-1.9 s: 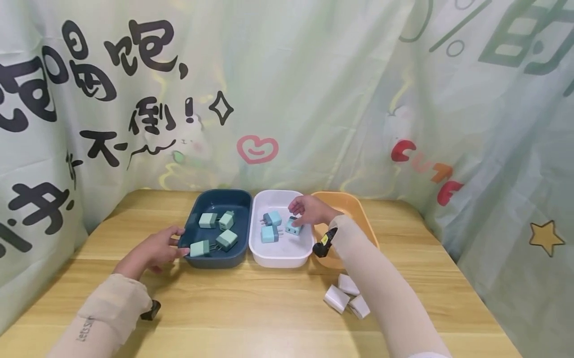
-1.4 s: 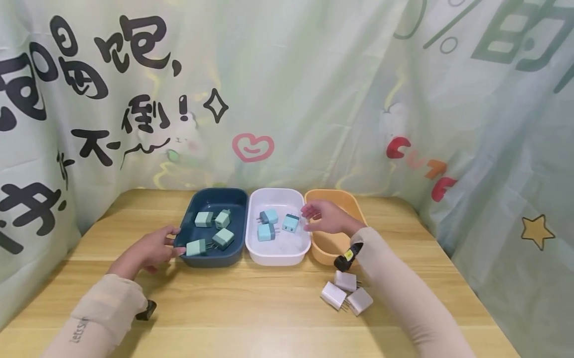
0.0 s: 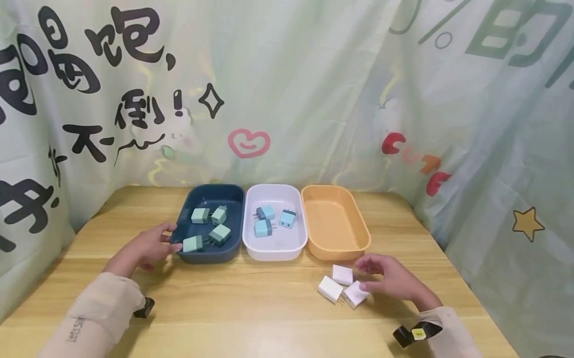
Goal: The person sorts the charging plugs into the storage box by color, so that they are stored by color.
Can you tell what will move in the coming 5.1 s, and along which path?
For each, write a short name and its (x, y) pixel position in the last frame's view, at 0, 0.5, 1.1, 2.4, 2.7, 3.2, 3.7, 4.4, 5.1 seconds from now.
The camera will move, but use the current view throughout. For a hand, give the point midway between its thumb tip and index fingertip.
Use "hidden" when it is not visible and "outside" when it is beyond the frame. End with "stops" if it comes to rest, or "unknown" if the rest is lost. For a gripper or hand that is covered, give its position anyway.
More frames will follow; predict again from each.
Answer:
white charging plug: (355, 293) (355, 294) (356, 296) (360, 282) (358, 269) (351, 251) (347, 237) (342, 232) (336, 221)
right hand: (363, 278) (368, 293) (365, 296) (371, 285) (368, 273) (361, 255) (357, 241) (353, 234) (346, 224)

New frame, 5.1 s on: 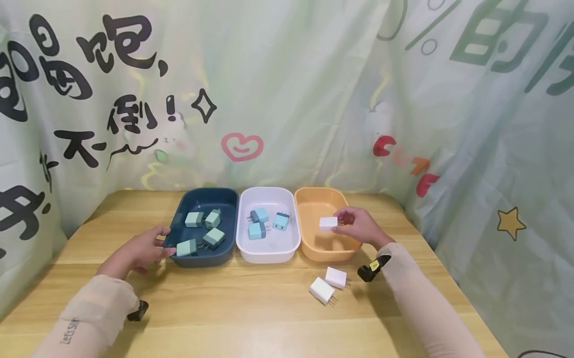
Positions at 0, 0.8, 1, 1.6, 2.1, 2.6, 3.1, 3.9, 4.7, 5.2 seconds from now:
white charging plug: (328, 223) (319, 212) (316, 208) (311, 213) (310, 222) stops
right hand: (339, 225) (327, 214) (325, 211) (321, 214) (321, 214) (324, 214) (327, 221) (349, 265) (348, 282) (345, 286)

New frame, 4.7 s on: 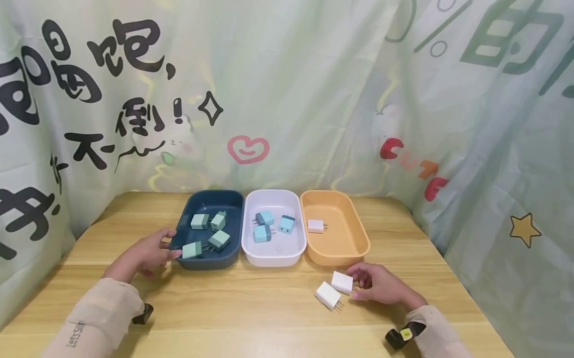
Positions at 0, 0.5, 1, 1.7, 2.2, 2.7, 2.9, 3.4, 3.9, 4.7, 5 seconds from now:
white charging plug: (343, 282) (342, 282) (346, 277) (345, 264) (342, 247) (336, 230) (335, 226) (332, 217) (327, 210) (320, 207) (319, 209)
right hand: (355, 287) (351, 291) (357, 284) (356, 271) (352, 253) (347, 236) (345, 232) (341, 222) (336, 215) (330, 212) (329, 210)

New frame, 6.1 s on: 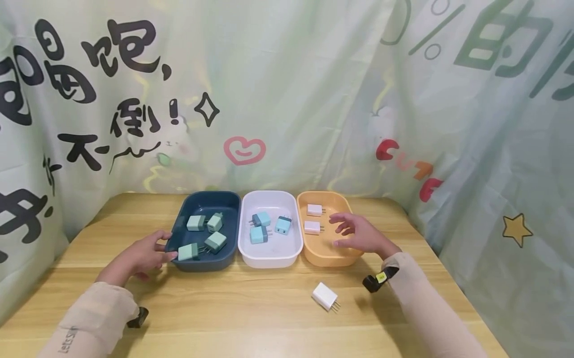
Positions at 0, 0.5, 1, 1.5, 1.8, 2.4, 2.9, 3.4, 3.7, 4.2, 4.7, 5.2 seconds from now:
white charging plug: (324, 296) (324, 296) (324, 296) (323, 295) (323, 295) (327, 281) (331, 260) (332, 241) (332, 235) (328, 232) stops
right hand: (336, 231) (339, 257) (339, 285) (329, 298) (330, 299) (335, 284) (338, 264) (339, 245) (339, 239) (336, 235) stops

